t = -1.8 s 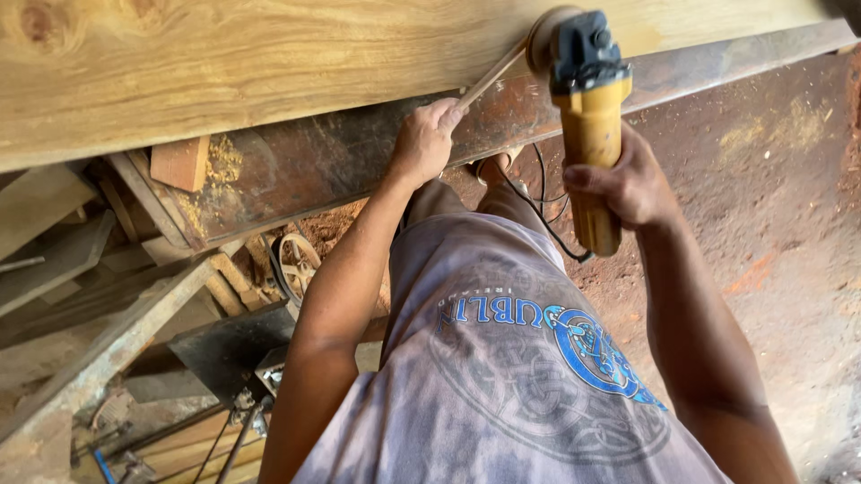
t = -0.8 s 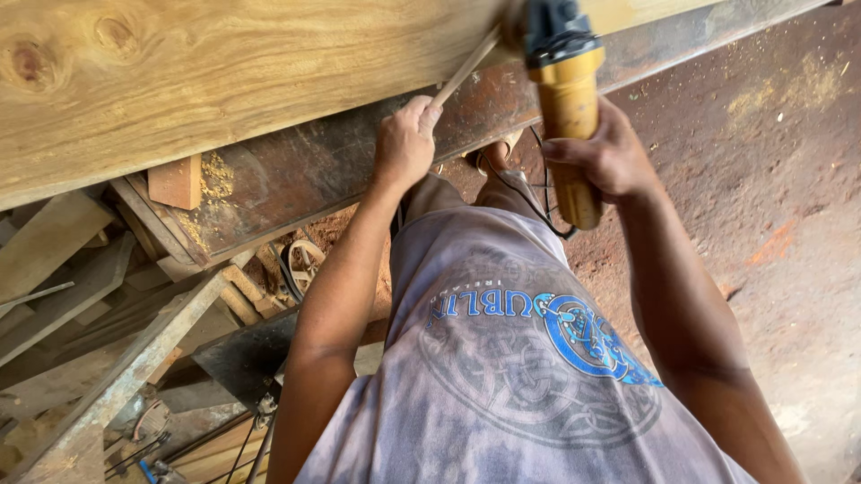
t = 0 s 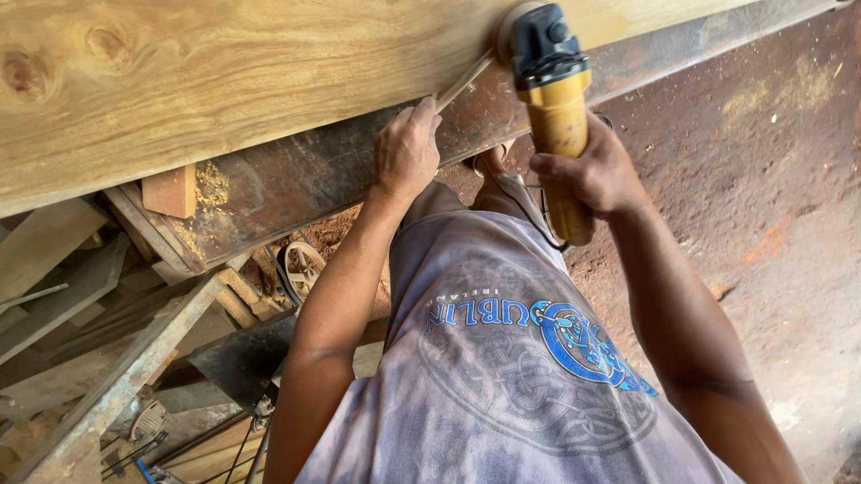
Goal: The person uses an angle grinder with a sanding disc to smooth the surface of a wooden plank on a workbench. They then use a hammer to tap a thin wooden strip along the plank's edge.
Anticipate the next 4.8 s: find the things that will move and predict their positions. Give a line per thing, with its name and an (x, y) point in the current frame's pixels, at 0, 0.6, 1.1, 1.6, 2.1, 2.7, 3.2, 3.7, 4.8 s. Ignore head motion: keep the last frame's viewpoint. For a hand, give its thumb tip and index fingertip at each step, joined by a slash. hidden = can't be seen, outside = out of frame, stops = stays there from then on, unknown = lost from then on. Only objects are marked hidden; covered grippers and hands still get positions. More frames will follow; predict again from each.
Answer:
yellow angle grinder: (556, 110) (544, 130) (543, 129) (619, 126) (582, 160) (541, 125) (537, 133) (557, 120) (542, 132)
thin wooden strip: (468, 77) (461, 92) (461, 89) (469, 63) (471, 79) (461, 83) (459, 92) stops
left hand: (437, 119)/(433, 100) (428, 117)/(429, 96) (427, 119)/(433, 97) (432, 110)/(430, 94) (439, 116)/(435, 108) (433, 116)/(434, 104) (436, 122)/(436, 100) (432, 129)/(432, 115) (428, 122)/(437, 134)
right hand: (530, 166)/(543, 130) (528, 181)/(535, 137) (524, 184)/(532, 142) (595, 183)/(591, 151) (563, 214)/(566, 181) (525, 177)/(531, 142) (529, 192)/(534, 152) (533, 181)/(532, 140) (526, 181)/(531, 143)

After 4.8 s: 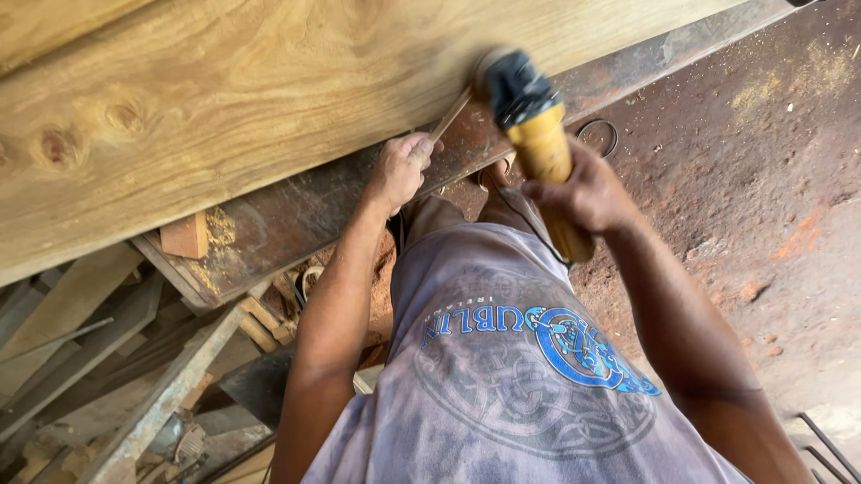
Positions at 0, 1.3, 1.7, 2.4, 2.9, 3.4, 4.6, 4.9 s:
yellow angle grinder: (538, 140) (548, 153) (506, 153) (504, 164) (528, 129) (511, 170) (527, 166) (485, 173)
thin wooden strip: (457, 106) (445, 94) (437, 116) (430, 132) (447, 110) (436, 135) (424, 117) (414, 126)
left hand: (430, 138)/(440, 148) (419, 138)/(421, 137) (420, 143)/(418, 136) (422, 149)/(423, 148) (423, 155)/(425, 150) (419, 153)/(431, 159) (404, 168)/(400, 155) (403, 167)/(400, 155)
right hand: (525, 189)/(529, 151) (536, 204)/(538, 166) (501, 201)/(496, 154) (504, 209)/(501, 161) (516, 185)/(517, 150) (505, 212)/(502, 162) (527, 218)/(522, 175) (496, 227)/(488, 179)

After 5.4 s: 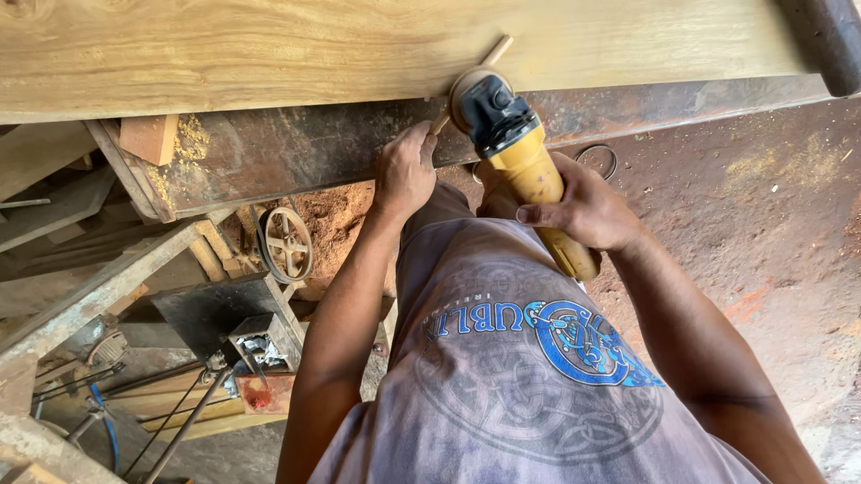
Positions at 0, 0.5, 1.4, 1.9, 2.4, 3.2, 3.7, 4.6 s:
yellow angle grinder: (521, 161) (530, 145) (533, 134) (589, 142) (506, 148) (522, 144) (505, 146) (546, 123)
thin wooden strip: (448, 113) (456, 102) (453, 93) (463, 74) (444, 92) (462, 88) (447, 99) (464, 84)
left hand: (433, 130)/(433, 119) (432, 129)/(443, 141) (429, 127)/(442, 141) (419, 116)/(422, 104) (423, 112)/(422, 100) (433, 113)/(435, 117) (439, 109)/(439, 114) (432, 112)/(443, 126)
right hand: (518, 215)/(522, 161) (525, 203)/(528, 151) (525, 189)/(526, 143) (566, 198)/(573, 162) (495, 205)/(499, 165) (503, 194)/(513, 159) (497, 199)/(502, 156) (527, 174)/(536, 140)

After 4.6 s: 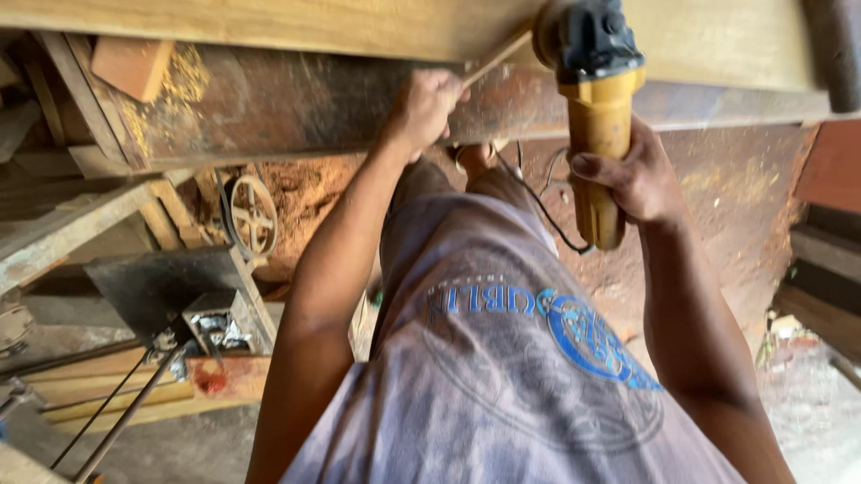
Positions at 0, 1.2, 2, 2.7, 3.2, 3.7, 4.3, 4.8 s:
yellow angle grinder: (599, 110) (569, 102) (575, 111) (558, 121) (675, 181) (670, 195) (603, 149) (557, 127)
thin wooden strip: (495, 58) (486, 58) (487, 69) (480, 73) outside outside (473, 40) (481, 48)
left hand: (458, 83)/(464, 101) (460, 81)/(456, 106) (461, 84)/(456, 113) (464, 93)/(451, 106) (483, 18)/(507, 6) (475, 34)/(477, 31) (443, 82)/(443, 64) (443, 94)/(441, 78)
right hand: (574, 161)/(579, 127) (550, 161)/(556, 126) (554, 164)/(558, 124) (545, 177)/(548, 130) (648, 225)/(645, 190) (641, 238)/(645, 207) (585, 207)/(586, 170) (544, 188)/(545, 153)

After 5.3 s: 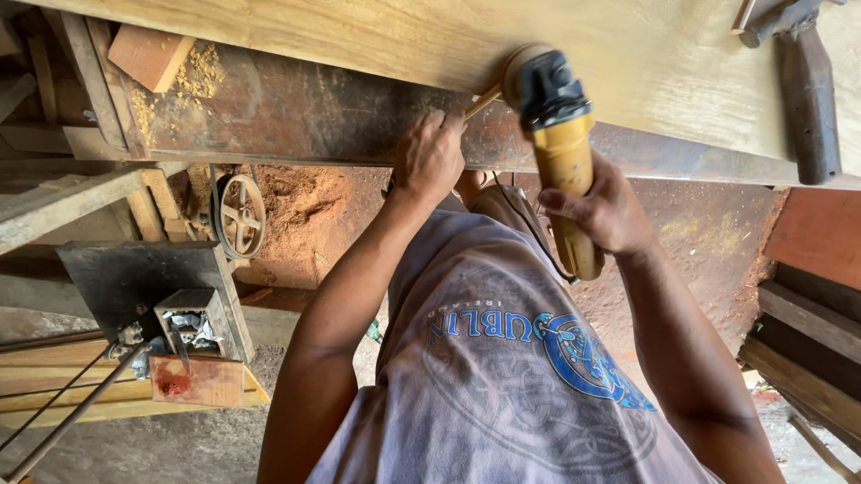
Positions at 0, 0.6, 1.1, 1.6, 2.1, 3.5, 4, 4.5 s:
yellow angle grinder: (561, 149) (546, 160) (548, 161) (575, 134) (565, 127) (586, 162) (571, 154) (578, 132)
thin wooden strip: (487, 97) (474, 103) (475, 101) (491, 81) (484, 87) (485, 91) (506, 76) (495, 83)
left hand: (458, 125)/(456, 114) (455, 120)/(454, 106) (456, 122)/(452, 106) (457, 122)/(455, 110) (457, 121)/(455, 110) (447, 128)/(446, 113) (462, 107)/(460, 102) (453, 111)/(458, 93)
right hand: (541, 197)/(549, 166) (540, 211)/(539, 163) (539, 209)/(540, 164) (556, 186)/(561, 147) (549, 182)/(553, 141) (571, 213)/(571, 177) (555, 206)/(558, 174) (555, 183)/(564, 156)

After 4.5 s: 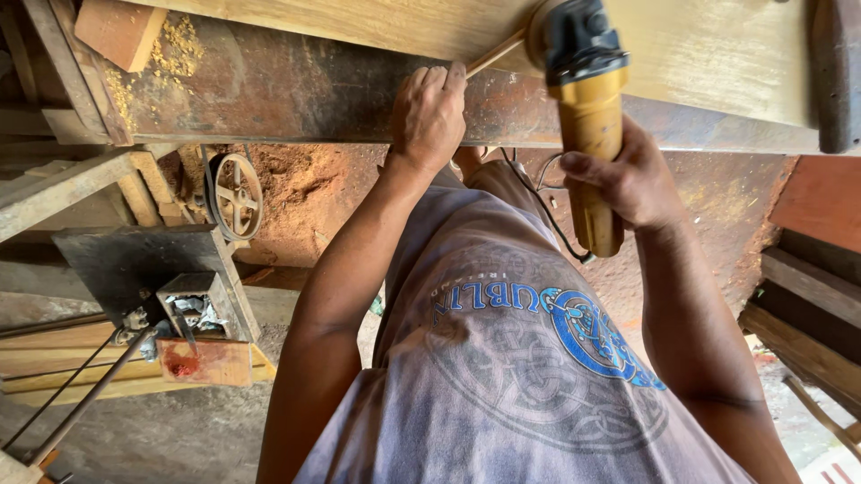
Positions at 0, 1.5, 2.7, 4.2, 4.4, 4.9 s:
yellow angle grinder: (589, 108) (600, 94) (556, 131) (563, 127) (576, 113) (588, 79)
thin wooden strip: (498, 51) (497, 49) (480, 60) (477, 53) (484, 55) (487, 42)
left hand: (451, 83)/(457, 63) (465, 86)/(461, 84) (461, 80)/(460, 78) (450, 81)/(453, 100) (452, 82)/(458, 100) (447, 83)/(451, 103)
right hand: (562, 165)/(573, 134) (576, 152)/(585, 117) (546, 194)/(547, 141) (556, 191)/(550, 132) (561, 170)/(562, 120) (567, 151)/(575, 106)

